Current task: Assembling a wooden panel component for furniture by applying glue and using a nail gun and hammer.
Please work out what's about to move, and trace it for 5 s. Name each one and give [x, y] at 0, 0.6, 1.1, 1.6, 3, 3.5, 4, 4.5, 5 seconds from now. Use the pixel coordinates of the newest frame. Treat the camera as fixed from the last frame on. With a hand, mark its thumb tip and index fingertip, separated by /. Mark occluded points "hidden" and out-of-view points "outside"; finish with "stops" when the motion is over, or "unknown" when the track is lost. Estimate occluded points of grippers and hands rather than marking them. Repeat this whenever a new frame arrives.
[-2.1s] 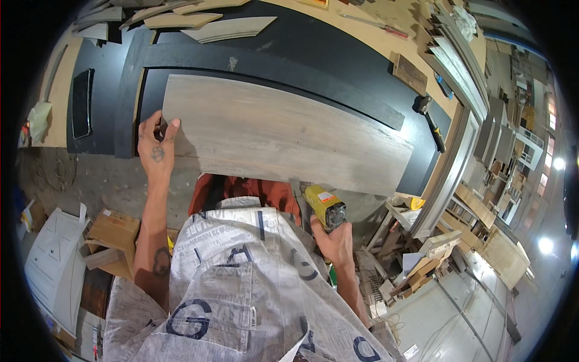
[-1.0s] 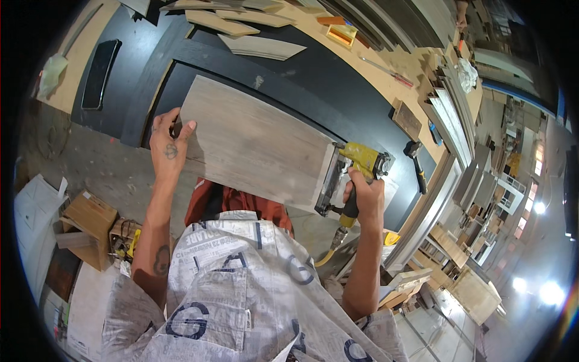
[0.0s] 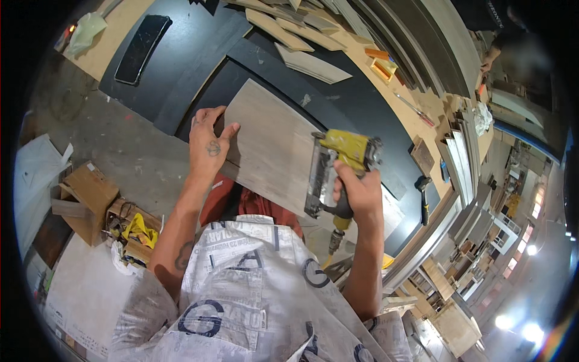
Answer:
grey wooden door panel: [289, 158] [286, 159] [281, 161] [289, 164] [268, 158] [270, 161] [262, 160] [260, 117] [257, 115]
yellow pneumatic nail gun: [345, 156] [339, 142] [331, 161] [296, 216] [293, 92] [286, 90] [283, 91] [252, 149] [245, 147]
left hand: [236, 125]/[223, 107] [238, 127]/[227, 108] [240, 127]/[229, 109] [242, 125]/[229, 107] [243, 127]/[233, 107] [245, 127]/[236, 107] [223, 141]/[209, 122] [245, 173]/[244, 180] [245, 171]/[245, 175]
right hand: [340, 164]/[339, 171] [332, 148]/[330, 154] [318, 175]/[323, 182] [287, 235]/[295, 222] [284, 102]/[293, 110] [277, 101]/[288, 111] [274, 101]/[287, 112] [245, 174]/[253, 165] [240, 171]/[248, 167]

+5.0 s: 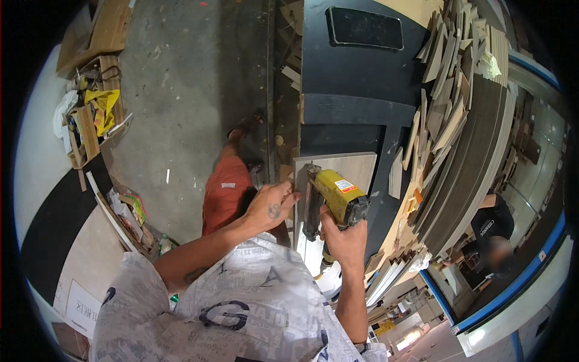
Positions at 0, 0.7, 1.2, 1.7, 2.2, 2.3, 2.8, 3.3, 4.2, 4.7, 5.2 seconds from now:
grey wooden door panel: [348, 172] [347, 176] [313, 222] [314, 220] [305, 215] [316, 212] [289, 182] [298, 185] [307, 203] [296, 188] [294, 184]
yellow pneumatic nail gun: [337, 195] [328, 202] [346, 200] [368, 190] [361, 187] [359, 207] [319, 304] [317, 300] stops
left hand: [298, 194]/[291, 194] [296, 195]/[287, 194] [299, 194]/[287, 195] [300, 195]/[285, 197] [298, 186]/[292, 175] [306, 175]/[312, 153] [328, 111]/[328, 90] [302, 130]/[294, 118] [392, 151]/[381, 118] [307, 136]/[304, 119] [302, 159]/[268, 126]
right hand: [323, 209]/[326, 209] [315, 219]/[319, 211] [330, 212]/[332, 211] [358, 199]/[356, 204] [353, 201]/[351, 202] [344, 218]/[344, 213] [315, 303]/[315, 304] [297, 274]/[305, 283] [328, 288]/[327, 289] [307, 278]/[310, 282] [347, 208]/[366, 199]

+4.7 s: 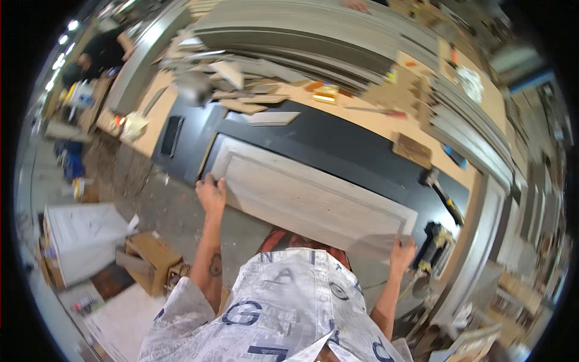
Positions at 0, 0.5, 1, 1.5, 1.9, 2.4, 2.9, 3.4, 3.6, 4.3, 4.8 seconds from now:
grey wooden door panel: [309, 199] [298, 200] [302, 199] [313, 210] [309, 208] [305, 209] [308, 206] [311, 209] [311, 209] [311, 209] [325, 200]
hammer with black and yellow handle: [441, 195] [441, 195] [441, 195] [441, 195] [442, 195] [440, 191] [358, 222] [350, 249] [346, 245] [345, 224] [286, 210]
brown wooden block: [413, 150] [413, 150] [413, 150] [413, 150] [413, 150] [413, 150] [413, 150] [413, 150] [408, 147] [272, 194] [261, 189]
left hand: [222, 182]/[212, 181] [219, 193]/[209, 201] [224, 193]/[207, 188] [217, 197]/[216, 201] [212, 201]/[216, 199] [248, 167]/[250, 150] [251, 168]/[253, 151] [378, 165]/[382, 147] [396, 156]/[406, 134] [253, 199]/[253, 176] [228, 194]/[220, 187]
right hand: [396, 239]/[409, 239] [279, 170]/[281, 149] [261, 165]/[270, 154] [329, 197]/[339, 185] [430, 195]/[435, 182] [437, 190]/[442, 181] [351, 213]/[354, 204] [330, 231]/[335, 222] [324, 229]/[330, 220] [336, 222]/[343, 220] [273, 199]/[293, 193]

